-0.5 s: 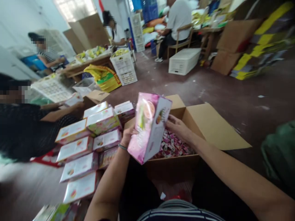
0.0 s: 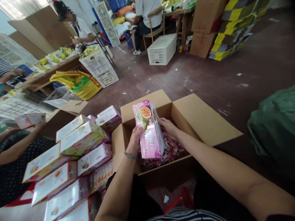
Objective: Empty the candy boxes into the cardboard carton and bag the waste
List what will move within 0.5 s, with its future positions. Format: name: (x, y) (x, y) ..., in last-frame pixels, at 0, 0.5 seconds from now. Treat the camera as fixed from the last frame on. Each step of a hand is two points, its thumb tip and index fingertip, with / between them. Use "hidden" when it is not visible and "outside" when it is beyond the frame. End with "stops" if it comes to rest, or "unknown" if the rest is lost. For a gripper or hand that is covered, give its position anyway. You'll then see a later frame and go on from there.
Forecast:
purple passion fruit candy box: (148, 130) (154, 133)
left hand: (147, 127)/(147, 124) (152, 134)/(151, 124)
right hand: (154, 119)/(156, 123) (160, 121)/(158, 115)

